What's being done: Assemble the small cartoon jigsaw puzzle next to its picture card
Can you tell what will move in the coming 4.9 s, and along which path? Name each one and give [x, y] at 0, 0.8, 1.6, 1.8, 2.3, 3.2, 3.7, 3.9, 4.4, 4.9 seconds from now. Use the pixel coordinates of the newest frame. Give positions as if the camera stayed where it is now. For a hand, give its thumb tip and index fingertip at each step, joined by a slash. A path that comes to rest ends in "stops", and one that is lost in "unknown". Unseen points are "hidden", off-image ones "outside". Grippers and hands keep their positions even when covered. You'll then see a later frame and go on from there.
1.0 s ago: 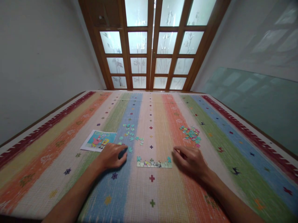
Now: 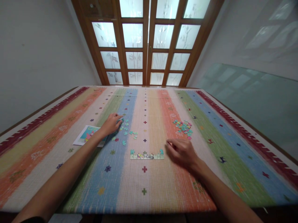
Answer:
turquoise jigsaw edge piece: [122, 120] [123, 119] [132, 148] stops
left hand: [121, 121]/[123, 119] [124, 119]/[124, 118] [132, 146]/[133, 146] [132, 146]/[133, 146] [132, 146]/[133, 146] [133, 147]/[134, 149] [117, 130]/[120, 129] [112, 130]/[116, 128] [111, 132]/[118, 130] [124, 132]/[125, 132]
right hand: [168, 144]/[166, 146] [169, 143]/[167, 146] [167, 145]/[166, 148] [167, 145]/[167, 149] [167, 146]/[167, 150] [166, 146]/[168, 152] stops

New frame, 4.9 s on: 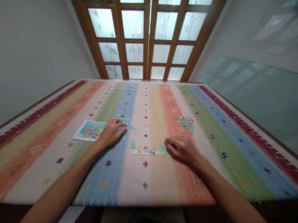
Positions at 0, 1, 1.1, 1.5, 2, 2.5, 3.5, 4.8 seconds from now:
turquoise jigsaw edge piece: [132, 128] [132, 128] [131, 128] [125, 121] [133, 134] [134, 138] stops
left hand: [125, 127]/[125, 127] [131, 128]/[131, 127] [132, 129]/[131, 128] [124, 123]/[125, 122] [132, 133]/[134, 133] [133, 136]/[135, 137] [134, 138]/[134, 139] [135, 139]/[134, 139]
right hand: [168, 143]/[170, 148] [167, 143]/[169, 148] [167, 143]/[169, 148] [167, 143]/[169, 148] [167, 143]/[168, 148] [167, 144]/[168, 149] [165, 145]/[164, 147] [163, 153]/[164, 149]

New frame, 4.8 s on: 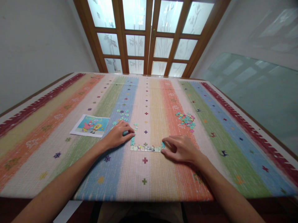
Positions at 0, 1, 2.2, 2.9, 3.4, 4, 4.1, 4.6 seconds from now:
turquoise jigsaw edge piece: hidden hidden [135, 113] [161, 143] [163, 138] stops
left hand: [134, 135]/[134, 135] [124, 120]/[125, 118] [135, 114]/[138, 110] [166, 148]/[160, 142] [132, 131]/[129, 133] [127, 137]/[127, 133] [126, 136]/[126, 133] [125, 134]/[122, 132]
right hand: [163, 150]/[164, 146] [163, 147]/[167, 148] [168, 137]/[165, 141] [163, 143]/[162, 146] [165, 139]/[166, 141] stops

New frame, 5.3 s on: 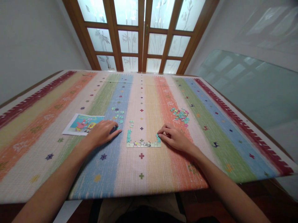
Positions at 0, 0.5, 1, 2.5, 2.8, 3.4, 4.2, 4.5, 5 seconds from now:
turquoise jigsaw edge piece: hidden hidden [120, 129] [160, 130] [158, 132] stops
left hand: [121, 131]/[117, 130] [121, 131]/[117, 129] [121, 130]/[118, 130] [131, 135]/[130, 137] [129, 133]/[129, 135] [132, 138]/[131, 136] [132, 140]/[131, 135] [132, 140]/[131, 134] [131, 142]/[131, 134]
right hand: [160, 135]/[158, 137] [160, 135]/[158, 137] [159, 136]/[159, 138] [161, 128]/[162, 129] [160, 130]/[156, 131] [159, 130]/[154, 131] [158, 133]/[155, 133] [159, 131]/[156, 132] [161, 137]/[158, 138]

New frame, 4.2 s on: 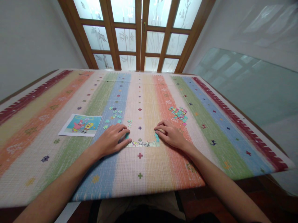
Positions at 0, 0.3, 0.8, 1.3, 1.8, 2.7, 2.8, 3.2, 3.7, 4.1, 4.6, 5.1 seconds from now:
right hand: [157, 132]/[154, 132] [157, 130]/[154, 132] [159, 136]/[156, 137] [159, 140]/[154, 139] [159, 139]/[154, 135] [158, 135]/[157, 131] [159, 134]/[157, 130] [158, 133]/[157, 130] [158, 132]/[157, 134] [158, 134]/[156, 134] [160, 131]/[156, 133] [157, 138]/[157, 139]

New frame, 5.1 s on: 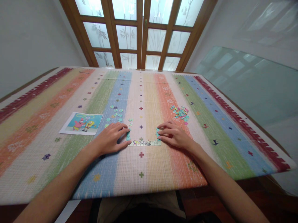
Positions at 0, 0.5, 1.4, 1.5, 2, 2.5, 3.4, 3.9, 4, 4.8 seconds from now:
left hand: [130, 142]/[130, 134] [130, 141]/[130, 134] [127, 143]/[128, 135] [127, 144]/[128, 136] [127, 143]/[127, 140] [128, 144]/[128, 141] [128, 144]/[130, 137] [127, 144]/[124, 144] [128, 145]/[125, 143] [119, 122]/[120, 121]
right hand: [159, 137]/[158, 138] [160, 134]/[157, 135] [160, 137]/[158, 135] [160, 137]/[158, 135] [159, 142]/[157, 138] [159, 142]/[158, 140] [159, 146]/[158, 139] [160, 144]/[158, 140] [159, 144]/[158, 140] [163, 131]/[160, 132]

